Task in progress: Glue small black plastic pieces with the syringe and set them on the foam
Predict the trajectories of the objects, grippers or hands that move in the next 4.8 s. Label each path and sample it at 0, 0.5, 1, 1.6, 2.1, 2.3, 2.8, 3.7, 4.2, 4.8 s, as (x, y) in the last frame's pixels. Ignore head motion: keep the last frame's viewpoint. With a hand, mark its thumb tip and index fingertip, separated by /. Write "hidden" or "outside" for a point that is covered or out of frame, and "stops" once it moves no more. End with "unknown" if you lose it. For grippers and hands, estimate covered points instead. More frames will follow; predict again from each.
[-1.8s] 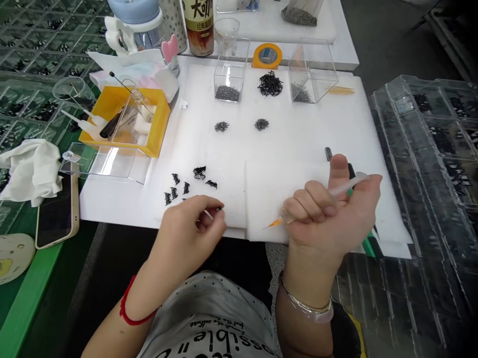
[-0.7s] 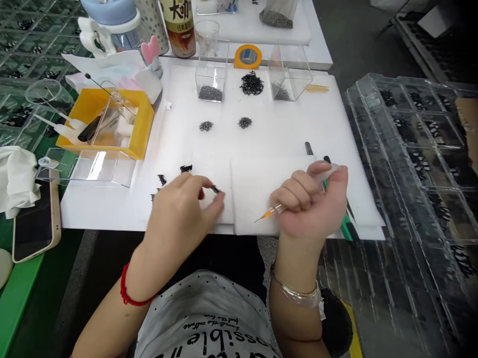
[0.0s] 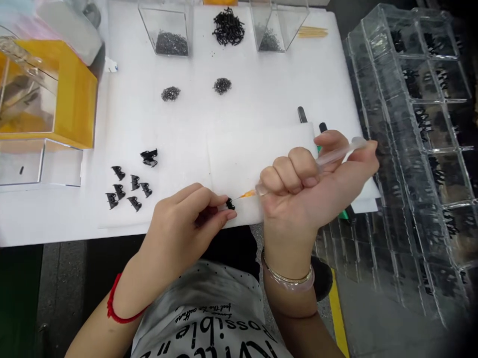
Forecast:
clear syringe with orange needle: (306, 170) (304, 169) (307, 171) (308, 171) (322, 200) (303, 167) (298, 168) stops
small black plastic piece: (230, 204) (232, 204) (231, 204) (231, 204) (230, 204) (229, 205) (230, 205) (230, 204) (231, 205) (218, 196)
left hand: (228, 209)/(223, 209) (227, 209)/(221, 211) (229, 210)/(222, 213) (227, 210)/(220, 213) (226, 210)/(219, 213) (228, 211)/(223, 209) (226, 212)/(224, 210) (226, 212)/(223, 209) (227, 212)/(226, 208) (211, 201)/(209, 191)
right hand: (379, 135)/(336, 145) (375, 132)/(324, 144) (413, 130)/(335, 149) (386, 131)/(336, 156) unknown

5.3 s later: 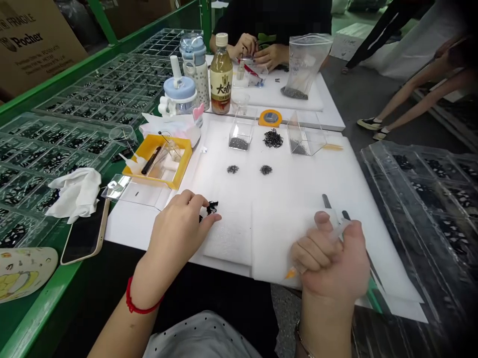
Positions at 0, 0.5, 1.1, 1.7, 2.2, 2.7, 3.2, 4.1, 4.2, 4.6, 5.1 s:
clear syringe with orange needle: (321, 247) (320, 243) (322, 252) (353, 245) (326, 241) (326, 243) (325, 241) (325, 241) (325, 241) (299, 273) (328, 244)
small black plastic piece: hidden hidden (270, 241) (263, 250) stops
left hand: (214, 214)/(206, 209) (209, 203)/(208, 200) (274, 243)/(270, 244) (262, 253)/(270, 248) (263, 251)/(264, 245) (261, 252)/(262, 252) stops
right hand: (356, 219)/(326, 219) (351, 218)/(326, 216) (354, 219)/(337, 221) (426, 235)/(391, 237) (379, 230)/(350, 229) (384, 237)/(350, 236) (380, 232)/(346, 233) (387, 233)/(345, 233) (388, 234)/(344, 232) (298, 269)/(303, 305) (391, 233)/(348, 235)

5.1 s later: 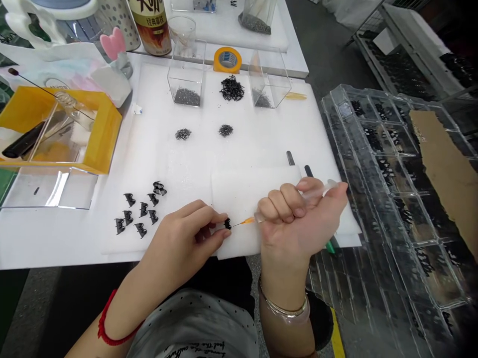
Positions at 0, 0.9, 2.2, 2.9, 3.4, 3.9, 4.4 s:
small black plastic piece: (227, 224) (226, 223) (229, 225) (169, 212) stops
small black plastic piece: hidden hidden hidden hidden hidden (179, 198) (226, 231)
left hand: (222, 230)/(223, 229) (223, 229)/(221, 229) (224, 230)/(227, 226) (147, 189)/(149, 181) (159, 183)/(166, 184) (183, 196)/(183, 193) (219, 237)/(226, 221)
right hand: (351, 180)/(313, 192) (344, 176)/(309, 194) (334, 167)/(304, 185) (325, 166)/(300, 188) (323, 166)/(303, 190) (323, 173)/(314, 190) (341, 179)/(321, 199)

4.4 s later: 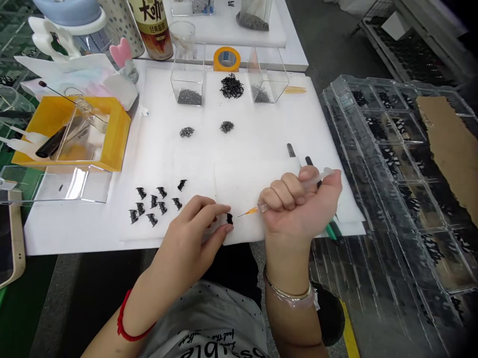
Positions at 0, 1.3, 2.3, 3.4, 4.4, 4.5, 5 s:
clear syringe with orange needle: (291, 192) (287, 191) (295, 206) (285, 191) (281, 196) stops
small black plastic piece: (229, 219) (229, 219) (229, 219) (229, 220) (230, 220) (204, 189) (183, 178)
left hand: (223, 225)/(230, 210) (222, 223)/(229, 222) (222, 223)/(227, 219) (222, 222)/(228, 218) (224, 218)/(226, 216) (201, 191)/(202, 185) (176, 179)/(166, 169)
right hand: (339, 166)/(316, 183) (352, 158)/(304, 183) (297, 196)/(277, 242) (347, 158)/(299, 177) (303, 154)/(296, 165) (304, 154)/(298, 167) (308, 152)/(295, 169)

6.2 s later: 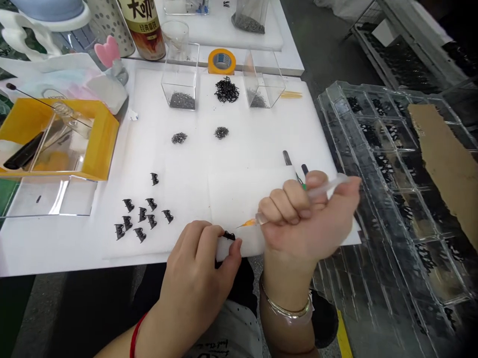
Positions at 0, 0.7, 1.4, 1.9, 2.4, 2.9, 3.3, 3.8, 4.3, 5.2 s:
clear syringe with orange needle: (299, 200) (281, 203) (279, 204) (284, 206) (281, 204) (279, 203) (278, 203) (281, 204) (289, 210) (292, 180)
left hand: (230, 238)/(226, 237) (224, 242)/(220, 248) (225, 243)/(221, 249) (224, 242)/(222, 249) (223, 243)/(221, 249) (223, 244)/(221, 249) (223, 244)/(220, 249) (224, 244)/(221, 247) (222, 245)/(223, 249) (225, 248)/(221, 238)
right hand: (367, 174)/(327, 190) (328, 171)/(297, 187) (335, 170)/(298, 187) (340, 175)/(308, 199) unknown

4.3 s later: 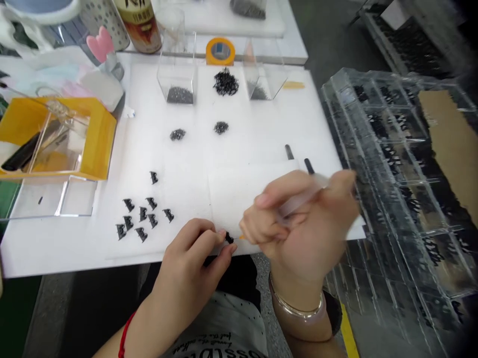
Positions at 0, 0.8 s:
clear syringe with orange needle: (288, 209) (292, 176)
left hand: (222, 244)/(223, 248) (224, 247)/(221, 237)
right hand: (319, 164)/(269, 210) (321, 186)/(313, 176)

